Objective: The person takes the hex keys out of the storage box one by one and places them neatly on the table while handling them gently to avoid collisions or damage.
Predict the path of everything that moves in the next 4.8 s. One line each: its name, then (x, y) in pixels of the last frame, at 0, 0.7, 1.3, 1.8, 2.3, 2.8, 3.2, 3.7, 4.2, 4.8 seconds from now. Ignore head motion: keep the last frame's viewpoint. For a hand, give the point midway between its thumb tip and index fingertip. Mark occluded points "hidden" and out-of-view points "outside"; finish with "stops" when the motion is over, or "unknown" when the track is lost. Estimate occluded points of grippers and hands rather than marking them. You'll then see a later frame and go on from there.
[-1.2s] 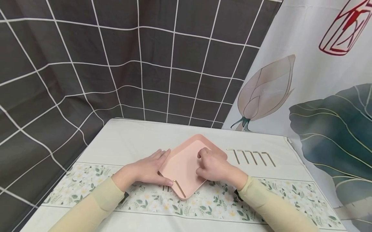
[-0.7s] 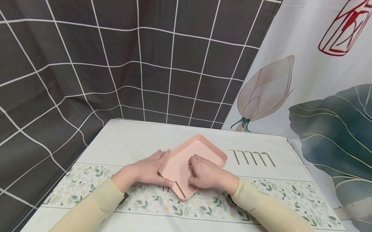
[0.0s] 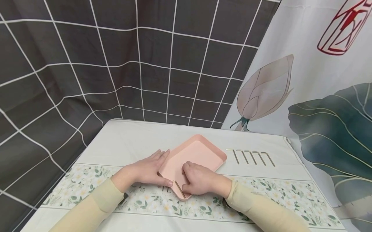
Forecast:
L-shaped metal hex key: (178, 188) (178, 188) (179, 185) (180, 184) (180, 181) (182, 179) (187, 173) (192, 166) (198, 161) (211, 158)
right hand: (186, 182) (184, 185) (184, 187) (187, 186) (188, 185) (189, 184) (193, 178) (199, 171) (205, 166) (216, 162)

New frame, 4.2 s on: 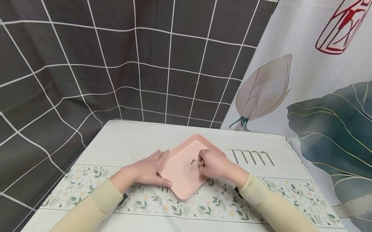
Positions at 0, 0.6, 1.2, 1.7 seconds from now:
L-shaped metal hex key: (198, 161) (210, 158) (225, 156) (241, 154)
right hand: (205, 166) (215, 161) (231, 160) (246, 160)

